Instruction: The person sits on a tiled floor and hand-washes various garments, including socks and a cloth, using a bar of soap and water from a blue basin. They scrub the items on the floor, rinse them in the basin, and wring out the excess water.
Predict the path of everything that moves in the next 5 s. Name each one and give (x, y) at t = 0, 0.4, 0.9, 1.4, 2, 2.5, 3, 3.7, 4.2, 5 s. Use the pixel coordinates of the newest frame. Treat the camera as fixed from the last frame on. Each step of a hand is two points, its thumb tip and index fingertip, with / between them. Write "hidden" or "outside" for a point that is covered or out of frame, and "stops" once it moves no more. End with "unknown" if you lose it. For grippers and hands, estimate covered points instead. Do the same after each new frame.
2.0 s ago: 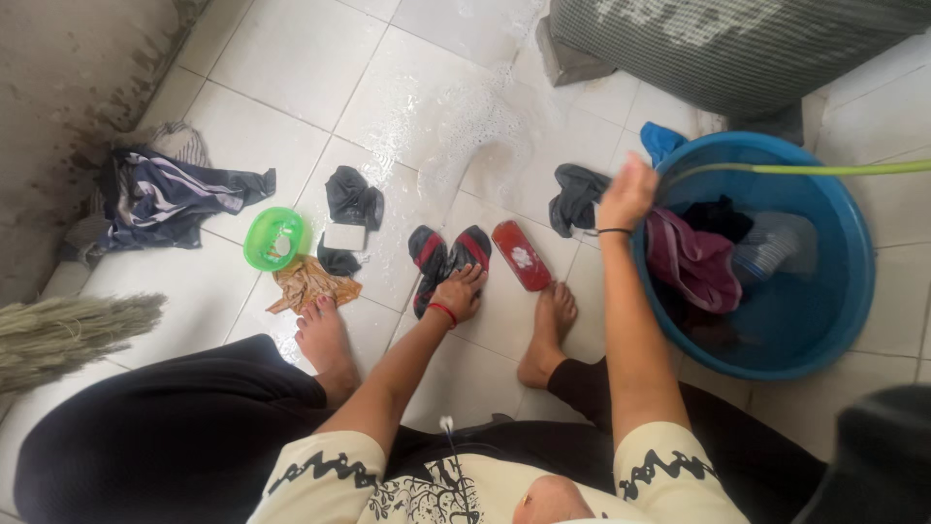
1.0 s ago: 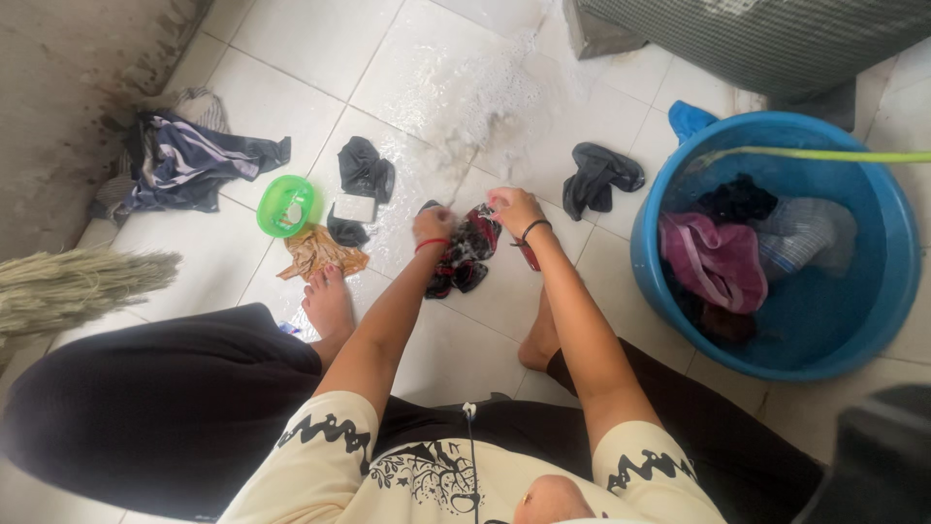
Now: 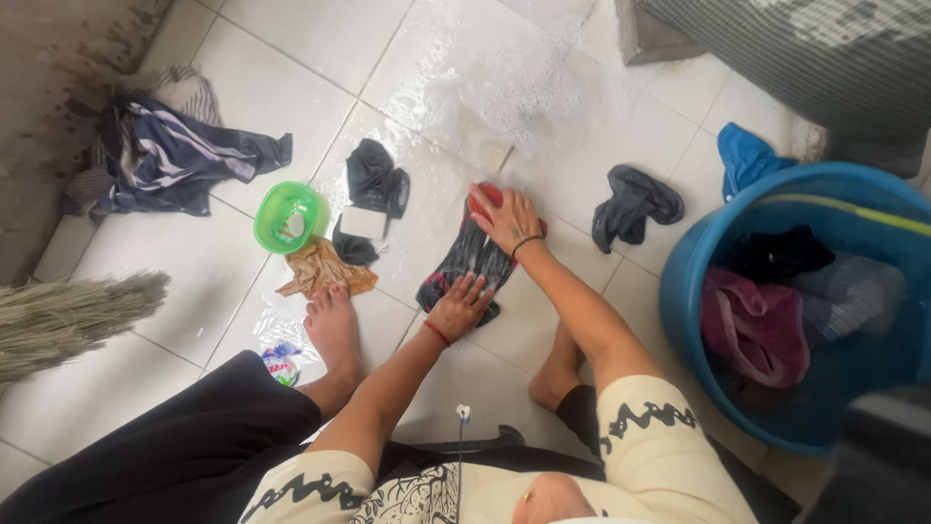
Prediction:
black socks with red stripes: (471, 262) (472, 250) (453, 259) (473, 242) (467, 248) (460, 262) (460, 262) (459, 264) (459, 258) (468, 176)
red scrub brush: (502, 208) (496, 189) (483, 213) (499, 168) (517, 228) (523, 195) (534, 179) (546, 189) (551, 248) (549, 269)
left hand: (482, 308)/(489, 292) (486, 299)/(491, 284) (484, 296)/(487, 277) (486, 296)/(490, 277) (460, 224)/(461, 210) (493, 167)/(511, 152) (517, 189)/(540, 177) (492, 210)/(486, 191) (485, 225)/(472, 210) (462, 265)/(453, 261)
right hand: (476, 216)/(473, 185) (474, 206)/(484, 177) (459, 240)/(450, 211) (480, 189)/(475, 165) (506, 242)/(501, 201) (513, 252)/(503, 207) (517, 242)/(509, 200) (517, 210)/(535, 168) (519, 233)/(546, 195) (518, 240)/(539, 200)

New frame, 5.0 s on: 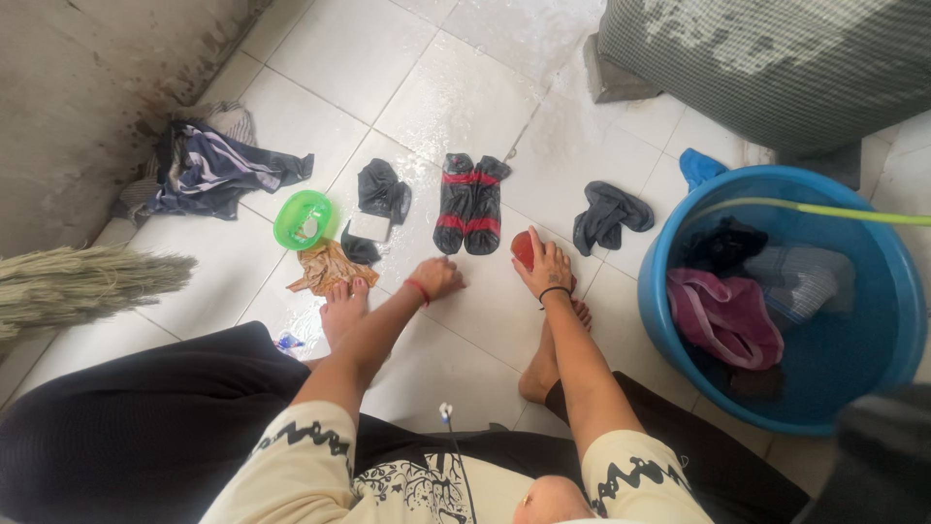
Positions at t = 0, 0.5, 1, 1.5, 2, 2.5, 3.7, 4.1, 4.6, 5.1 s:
black socks with red stripes: (470, 204) (474, 197) (470, 239) (476, 238) (477, 238) (468, 274) (478, 237) (473, 256) (465, 278) (471, 221)
red scrub brush: (534, 256) (473, 230) (478, 181) (475, 166) (475, 160) (465, 225) (469, 252) (504, 163) (544, 232) (543, 239)
left hand: (463, 286)/(454, 282) (475, 273)/(482, 258) (473, 310)/(470, 298) (476, 306)/(476, 291) (485, 302)/(474, 299) (480, 308)/(479, 293) (479, 304)/(483, 290) (479, 298)/(477, 291) (486, 226)/(473, 213) (495, 185)/(483, 169)
right hand: (514, 263)/(533, 226) (457, 248)/(458, 208) (455, 197)/(456, 176) (452, 177)/(461, 162) (459, 145)/(464, 127) (443, 234)/(445, 203) (445, 267)/(445, 239) (488, 162)/(509, 147) (521, 225)/(548, 205) (518, 233)/(547, 213)

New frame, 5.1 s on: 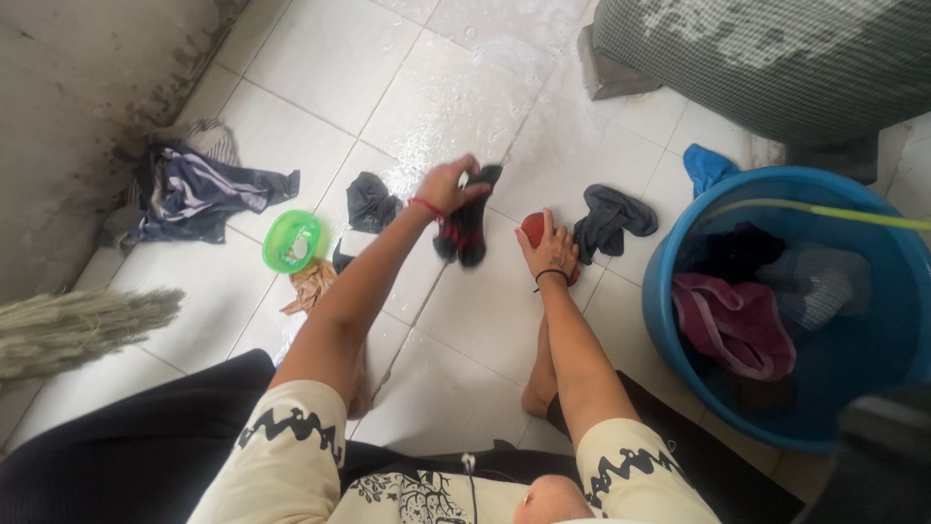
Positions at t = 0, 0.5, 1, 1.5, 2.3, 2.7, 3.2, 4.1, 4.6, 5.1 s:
black socks with red stripes: (465, 226) (462, 204) (468, 197) (474, 244) (474, 254) (474, 237) (472, 245) (475, 253) (458, 244) (453, 242)
red scrub brush: (543, 239) (543, 245) (480, 234) (475, 153) (465, 206) (470, 128) stops
left hand: (487, 188)/(474, 172) (461, 288)/(461, 274) (485, 274)/(488, 263) (480, 319)/(486, 303) (486, 313)/(490, 301) (487, 310)/(489, 298) (482, 317)/(472, 315) (472, 276)/(451, 264) (447, 214)/(467, 223) (453, 221)/(469, 225)
right hand: (516, 233)/(546, 210) (515, 241)/(544, 213) (453, 247)/(461, 212) (443, 166)/(456, 145) (439, 217)/(445, 193) (500, 120)/(500, 103) (732, 214)/(719, 209) (462, 205)/(468, 194) (444, 210)/(450, 223) (435, 230)/(449, 240)

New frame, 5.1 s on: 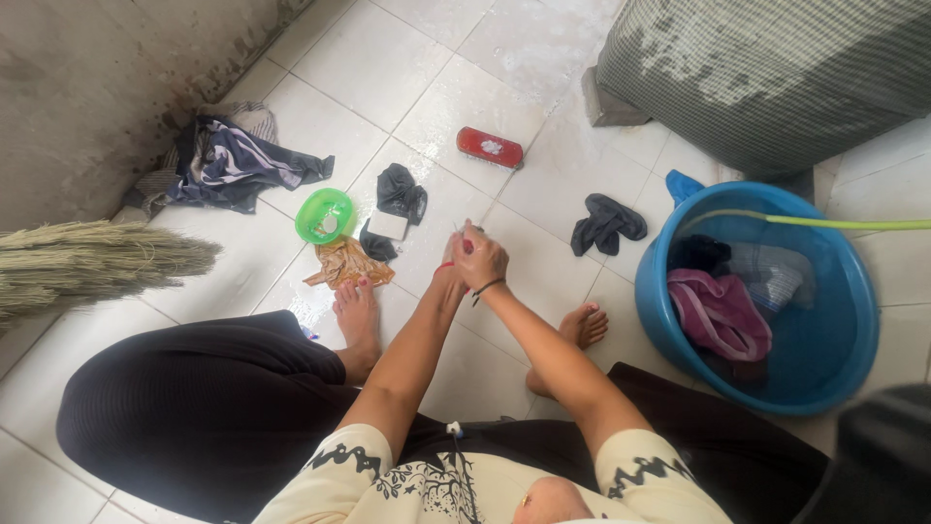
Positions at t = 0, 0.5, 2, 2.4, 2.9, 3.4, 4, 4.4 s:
black socks with red stripes: (467, 247) hidden hidden hidden (505, 218) (596, 213) (611, 240) (632, 238)
left hand: (468, 230)/(482, 235) (474, 229)/(486, 241) (462, 175)/(517, 193) (510, 220)/(501, 214) (496, 186)/(514, 213) (628, 193)/(595, 189) (628, 229)/(626, 220) (647, 229)/(662, 207)
right hand: (459, 229)/(470, 240) (473, 215)/(478, 228) (491, 236)/(493, 211) (489, 196)/(493, 211) (520, 183)/(509, 210) (689, 217)/(688, 215) (703, 201)/(687, 187) (700, 245)/(699, 238)

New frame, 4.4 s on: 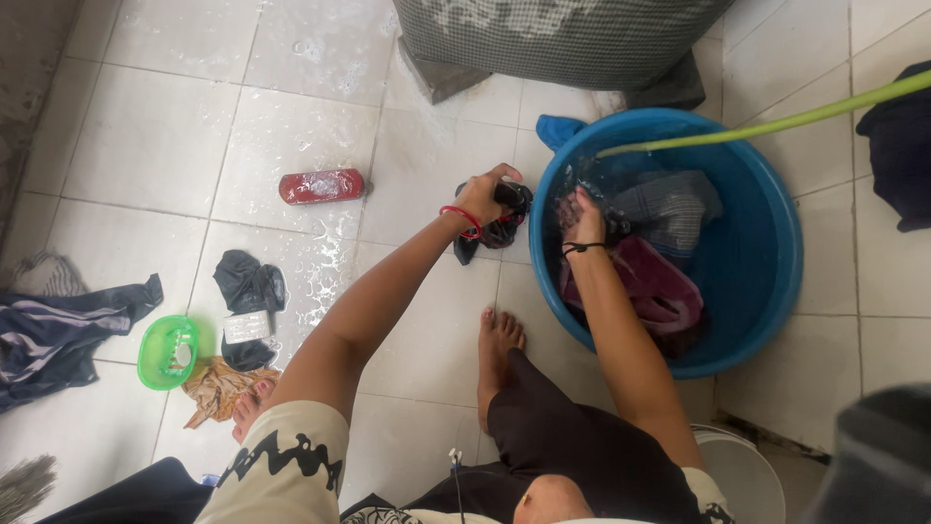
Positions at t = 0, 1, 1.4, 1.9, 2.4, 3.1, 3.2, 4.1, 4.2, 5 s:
black socks with red stripes: (500, 226) (500, 227) (502, 226) (498, 226) (499, 222) (484, 200) (479, 204) (455, 212) (462, 206) (679, 185)
left hand: (510, 210)/(516, 179) (513, 218)/(509, 187) (527, 198)/(515, 197) (511, 199)/(499, 198) (508, 191)/(493, 180) (485, 164)/(490, 164) (479, 159)/(484, 169) (468, 216)/(463, 220) (463, 195)/(471, 201) (472, 253)/(473, 235)
right hand: (581, 192)/(578, 184) (586, 194)/(577, 185) (565, 165)/(557, 154) (582, 184)/(567, 175) (584, 181)/(576, 176) (520, 172)/(515, 159) (508, 187)/(498, 182) (440, 191)/(451, 203) (448, 183)/(459, 198) (581, 200)/(573, 196)

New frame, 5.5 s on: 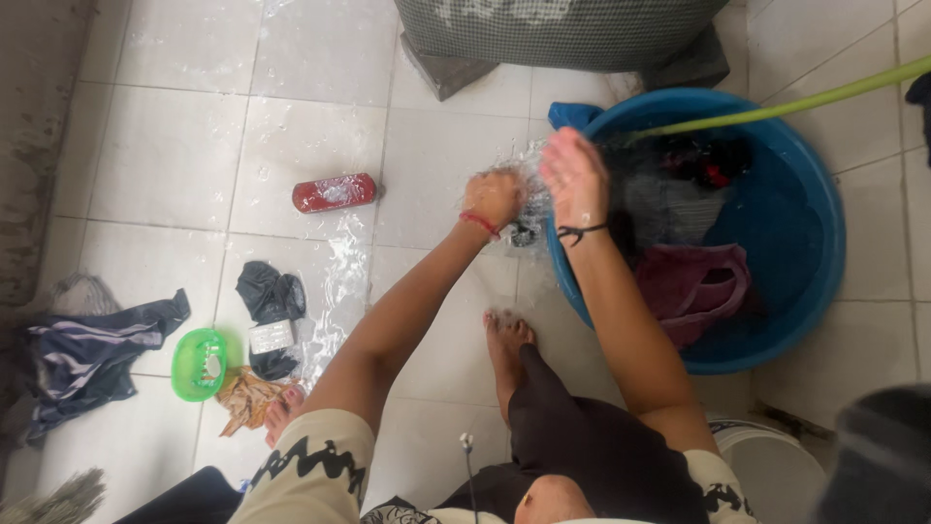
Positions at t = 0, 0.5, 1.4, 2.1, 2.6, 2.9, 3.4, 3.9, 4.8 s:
dark grey socks: (518, 226) (507, 207) (494, 194) (442, 222) (418, 235) (432, 230) (666, 130) (654, 151) (654, 151)
blue cloth: (572, 115) (572, 115) (572, 115) (572, 115) (572, 115) (572, 115) (572, 115) (564, 113) (552, 153)
left hand: (526, 192)/(512, 187) (511, 174)/(496, 177) (503, 152)/(505, 163) (436, 190)/(454, 190) (424, 200)/(446, 214) (454, 204)/(470, 212) (535, 159)/(529, 134) (548, 148)/(551, 119) (523, 115)/(542, 113)
right hand: (573, 150)/(565, 135) (589, 186)/(584, 178) (571, 157)/(556, 147) (461, 208)/(461, 205) (424, 248)/(419, 237) (432, 239)/(438, 236) (624, 166)/(639, 140) (582, 205)/(586, 190) (635, 184)/(636, 169)

